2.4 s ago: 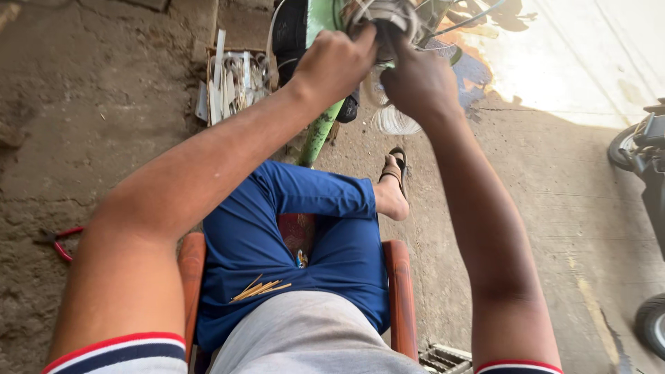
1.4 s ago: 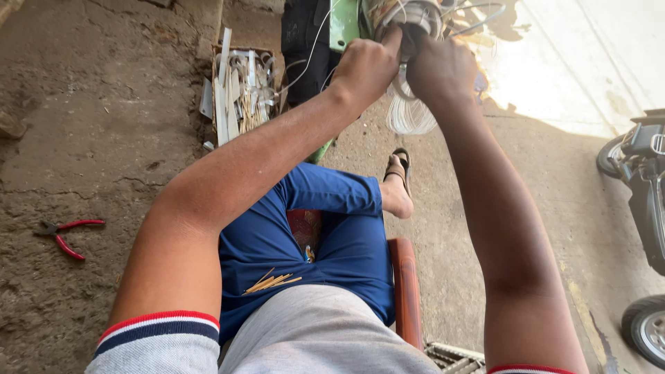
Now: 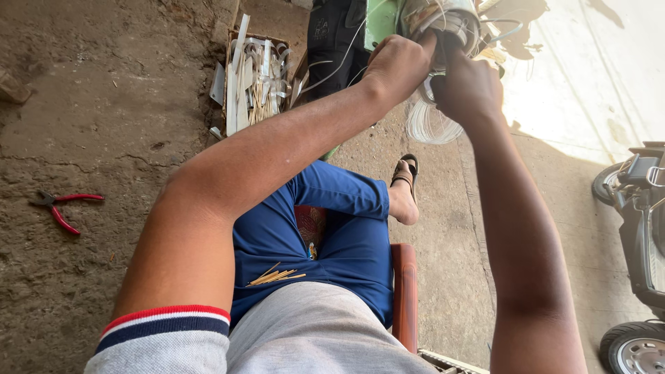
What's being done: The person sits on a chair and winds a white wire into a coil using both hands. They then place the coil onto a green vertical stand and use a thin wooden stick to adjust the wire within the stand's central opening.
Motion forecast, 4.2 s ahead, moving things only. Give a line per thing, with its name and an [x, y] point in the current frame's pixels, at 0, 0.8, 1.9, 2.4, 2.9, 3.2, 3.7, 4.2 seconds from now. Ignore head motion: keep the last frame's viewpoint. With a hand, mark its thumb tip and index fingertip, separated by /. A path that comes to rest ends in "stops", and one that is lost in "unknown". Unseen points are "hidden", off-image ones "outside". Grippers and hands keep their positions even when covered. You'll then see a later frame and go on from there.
left hand: [400, 56]/[391, 38] [402, 59]/[402, 38] [409, 61]/[399, 43] [411, 63]/[415, 42] [406, 62]/[419, 20] [396, 66]/[398, 39] [391, 67]/[386, 54] [400, 58]/[391, 49]
right hand: [438, 81]/[448, 45] [448, 79]/[462, 42] [457, 65]/[455, 44] [446, 75]/[451, 48] [440, 81]/[444, 60] [443, 75]/[448, 68] [437, 67]/[431, 44] [443, 66]/[449, 63]

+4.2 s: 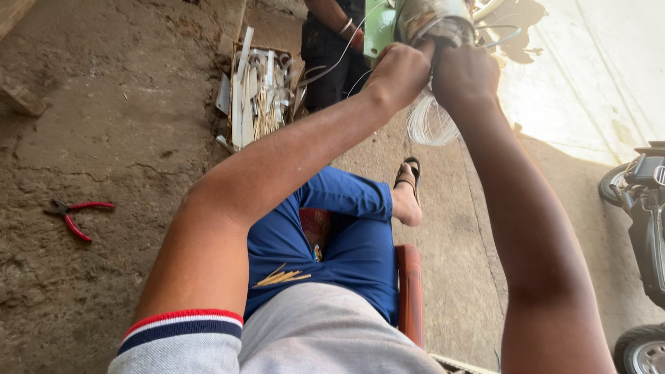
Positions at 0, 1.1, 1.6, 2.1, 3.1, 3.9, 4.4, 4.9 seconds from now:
left hand: [403, 63]/[395, 54] [384, 59]/[379, 42] [390, 67]/[383, 62] [384, 54]/[380, 52] [377, 62]/[377, 58] [367, 67]/[363, 64] [365, 72]/[360, 64] [356, 78]/[387, 46]
right hand: [447, 69]/[452, 66] [439, 64]/[439, 48] [436, 92]/[428, 70] [434, 66]/[430, 55] [409, 71]/[409, 58] [408, 65]/[410, 62] [404, 78]/[404, 62] [380, 150]/[394, 121]

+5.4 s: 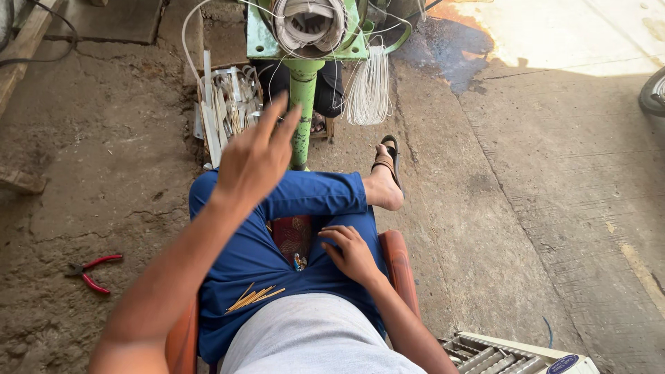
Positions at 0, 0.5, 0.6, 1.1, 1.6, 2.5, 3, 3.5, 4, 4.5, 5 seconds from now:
thin wooden stick: hidden hidden hidden hidden [276, 281] [304, 234] hidden hidden hidden [340, 214] [367, 147]
left hand: [283, 141]/[296, 115] [267, 298]/[265, 285] [264, 299]/[263, 287] [268, 295]/[264, 287] [271, 295]/[266, 286] [302, 246]/[300, 232] [283, 216]/[284, 210] [324, 135]/[322, 118] [325, 68]/[314, 32] [332, 54]/[320, 33] [328, 59]/[328, 21]
right hand: [321, 247]/[319, 235] [279, 292]/[272, 284] [278, 293]/[271, 286] [275, 292]/[271, 281] [284, 279]/[281, 274] [308, 235]/[306, 225] [330, 234]/[325, 224] [330, 236]/[326, 229] [340, 217]/[337, 212] [344, 215]/[343, 211] [372, 153]/[371, 153]

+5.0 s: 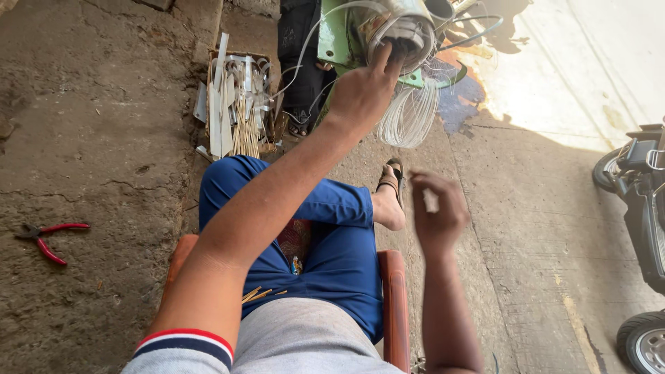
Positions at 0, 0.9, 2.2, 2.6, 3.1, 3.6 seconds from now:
thin wooden stick: [414, 173] [415, 56] hidden hidden hidden hidden
left hand: [383, 80]/[395, 47] [389, 78]/[400, 47] [385, 81]/[395, 61] [380, 84]/[395, 60] [380, 81]/[394, 62] [376, 82]/[392, 51]
right hand: [415, 179]/[417, 180] [421, 66]/[422, 66] [421, 73]/[416, 65] [417, 80]/[411, 65] [423, 80]/[409, 53] [409, 82]/[409, 40]

